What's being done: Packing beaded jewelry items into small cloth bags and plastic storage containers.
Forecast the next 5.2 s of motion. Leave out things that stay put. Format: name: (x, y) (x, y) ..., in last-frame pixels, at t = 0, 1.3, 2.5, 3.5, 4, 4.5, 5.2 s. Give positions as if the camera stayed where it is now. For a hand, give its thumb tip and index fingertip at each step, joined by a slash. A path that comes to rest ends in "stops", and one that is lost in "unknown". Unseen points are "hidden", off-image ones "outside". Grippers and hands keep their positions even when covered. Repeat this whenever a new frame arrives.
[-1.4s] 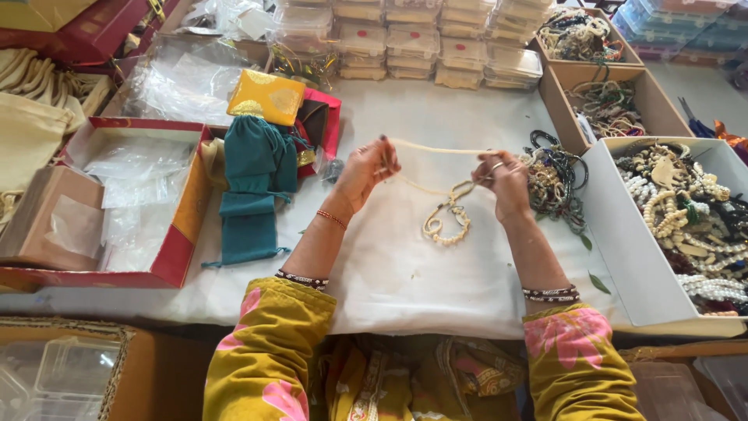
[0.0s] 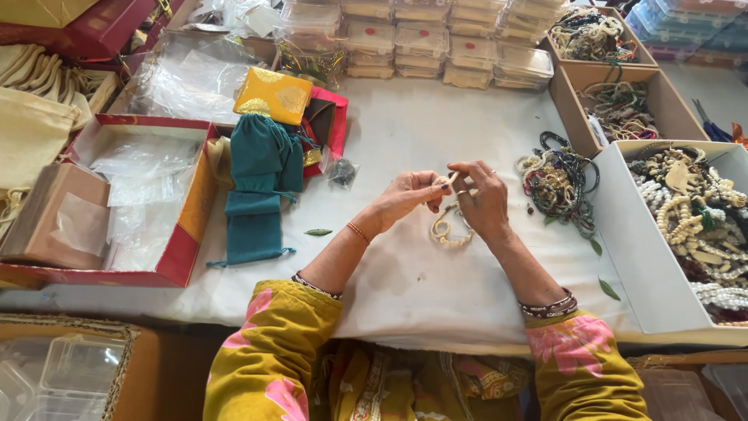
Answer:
thin cream bead strand: (449, 181) (431, 181) (434, 179) (411, 178) (397, 177) stops
left hand: (444, 185)/(447, 195) (435, 191)/(435, 189) (434, 191)/(435, 185) (415, 173)/(413, 145) unknown
right hand: (457, 176)/(451, 166) (437, 194)/(435, 179) (439, 190)/(443, 177) (474, 169)/(476, 163) (479, 169)/(480, 162) (478, 170)/(481, 165) (473, 170)/(475, 166)

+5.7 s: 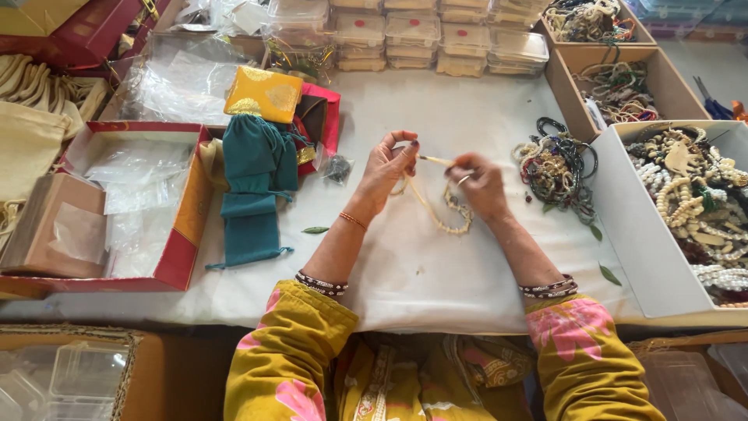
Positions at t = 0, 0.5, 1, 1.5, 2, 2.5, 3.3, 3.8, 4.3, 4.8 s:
cream bead necklace with pendant: (442, 199) (421, 145) (439, 193) (410, 155) (442, 173) (421, 152) (432, 171) (425, 163) (423, 166) (428, 176)
left hand: (418, 147)/(417, 143) (358, 115)/(376, 101) (439, 170)/(448, 180) (405, 147)/(402, 120) (435, 169)/(438, 185) (423, 157)/(423, 135) (430, 179)/(431, 171) (425, 170)/(430, 165) (423, 172)/(421, 163) (420, 182)/(423, 162)
right hand: (455, 170)/(453, 166) (461, 164)/(460, 161) (456, 162)/(460, 160) (433, 187)/(428, 174) (446, 174)/(444, 162) (435, 179)/(436, 169) (438, 173)/(431, 159) (433, 175)/(429, 155) (431, 174)/(426, 164) (438, 177)/(441, 167)

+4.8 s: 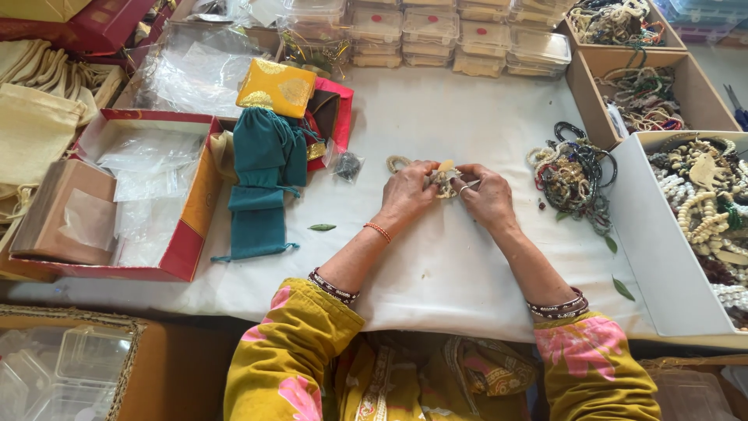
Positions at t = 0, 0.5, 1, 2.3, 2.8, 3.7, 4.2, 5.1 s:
cream bead necklace with pendant: (444, 179) (438, 186) (441, 197) (441, 197) (441, 197) (441, 197) (441, 197) (457, 177)
cream cloth drawstring pouch: (30, 131) (30, 131) (30, 131) (381, 143) (436, 162) (453, 167) (451, 156) (412, 139)
left hand: (436, 184)/(439, 164) (429, 181)/(433, 168) (316, 142)/(320, 135) (357, 128)/(369, 116) (412, 147)/(413, 133) (446, 170)/(452, 172) (436, 172)/(434, 166) (425, 178)/(432, 156)
right hand: (454, 180)/(457, 169) (465, 173)/(466, 168) (471, 171)/(471, 168) (473, 170)/(473, 170) (476, 166)/(470, 169) (452, 188)/(461, 175) (474, 172)/(473, 165) (452, 185)/(451, 171)

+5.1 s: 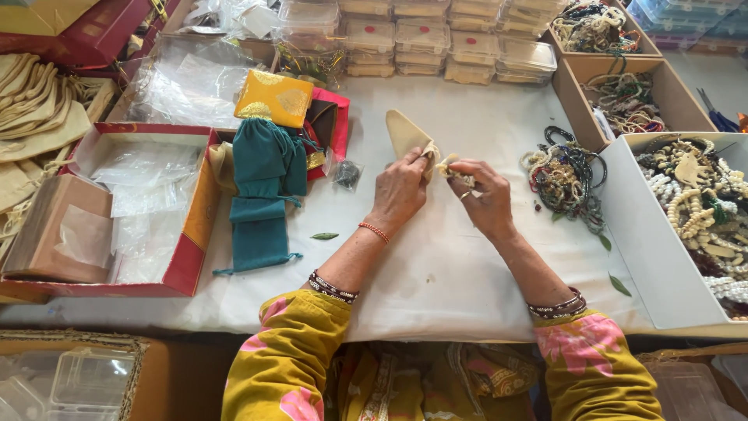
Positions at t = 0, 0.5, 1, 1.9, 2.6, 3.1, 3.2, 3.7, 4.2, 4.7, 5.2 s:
cream bead necklace with pendant: (456, 173) (445, 171) (466, 174) (445, 175) (479, 164) hidden hidden hidden hidden hidden hidden
cream cloth drawstring pouch: (409, 138) (410, 152) (429, 149) (415, 150) (463, 149) (462, 180) (465, 168) (473, 166) (456, 182) (454, 181) (449, 178)
left hand: (422, 176)/(428, 155) (445, 188)/(439, 157) (453, 195)/(458, 161) (441, 181)/(434, 146) (451, 193)/(469, 163) (442, 182)/(458, 169) (438, 171)/(447, 148) (451, 171)/(447, 156) (440, 161)/(439, 156) (440, 174)/(444, 163) (433, 163)/(435, 154)
right hand: (449, 183)/(448, 168) (450, 179)/(448, 167) (456, 178)/(466, 167) (457, 186)/(465, 168) (470, 172)/(483, 163) (462, 182)/(465, 163) (470, 173)/(479, 161) (499, 157)/(495, 144) (468, 173)/(468, 159) (474, 173)/(473, 160) (471, 168)/(468, 163)

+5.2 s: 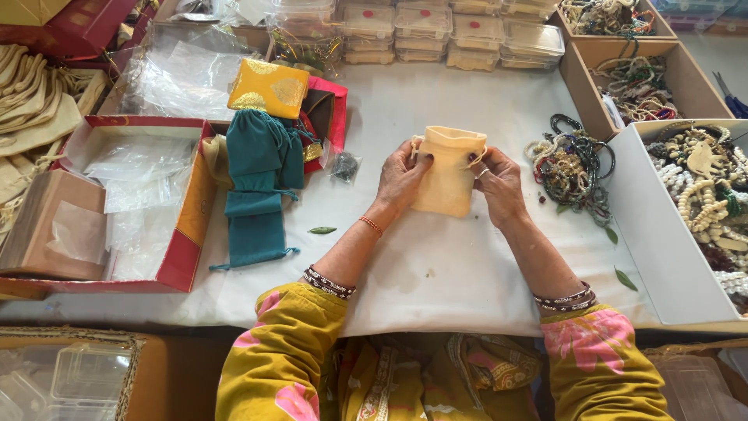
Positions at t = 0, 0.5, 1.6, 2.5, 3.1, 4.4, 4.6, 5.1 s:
cream cloth drawstring pouch: (448, 171) (448, 174) (444, 178) (441, 181) (440, 189) (452, 157) stops
left hand: (431, 155)/(433, 146) (410, 136)/(430, 142) (434, 167)/(433, 162) (426, 167)/(425, 147) (419, 201)/(430, 179) (417, 188)/(412, 176) (411, 189)/(409, 179) (179, 241)/(168, 238)
right hand: (471, 160)/(467, 155) (485, 155)/(483, 145) (472, 163)/(479, 154) (462, 169)/(467, 160) (481, 182)/(459, 178) (452, 160)/(452, 152) stops

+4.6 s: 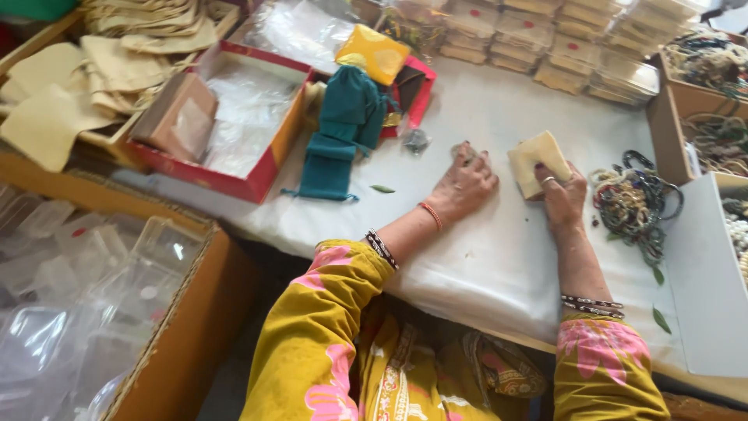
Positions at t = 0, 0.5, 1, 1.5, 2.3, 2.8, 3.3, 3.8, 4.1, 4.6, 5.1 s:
cream cloth drawstring pouch: (539, 163) (538, 163) (533, 164) (533, 165) (535, 168) (531, 172) (553, 163) (558, 158) (587, 149) (570, 152) (532, 171)
clear hinged plastic box: (155, 269) (155, 269) (155, 269) (149, 193) (509, 135) (521, 126) (545, 131) (537, 131) (543, 144) (532, 140) (545, 153)
left hand: (488, 187)/(488, 178) (286, 166)/(278, 161) (151, 237)/(137, 228) (124, 148)/(107, 144) (491, 112)/(469, 85) (476, 127)/(463, 90) (510, 143)/(490, 123) (510, 130)/(483, 108) (514, 138)/(513, 131) (505, 137)/(503, 134) (519, 136)/(514, 139)
right hand: (540, 167)/(541, 160) (538, 165)/(540, 157) (532, 166)/(537, 159) (532, 167)/(535, 159) (532, 174)/(533, 164) (534, 168)/(537, 161) (584, 153)/(558, 152) (557, 157)/(560, 151) (579, 155)/(586, 148) (586, 155)/(596, 147) (541, 170)/(545, 152)

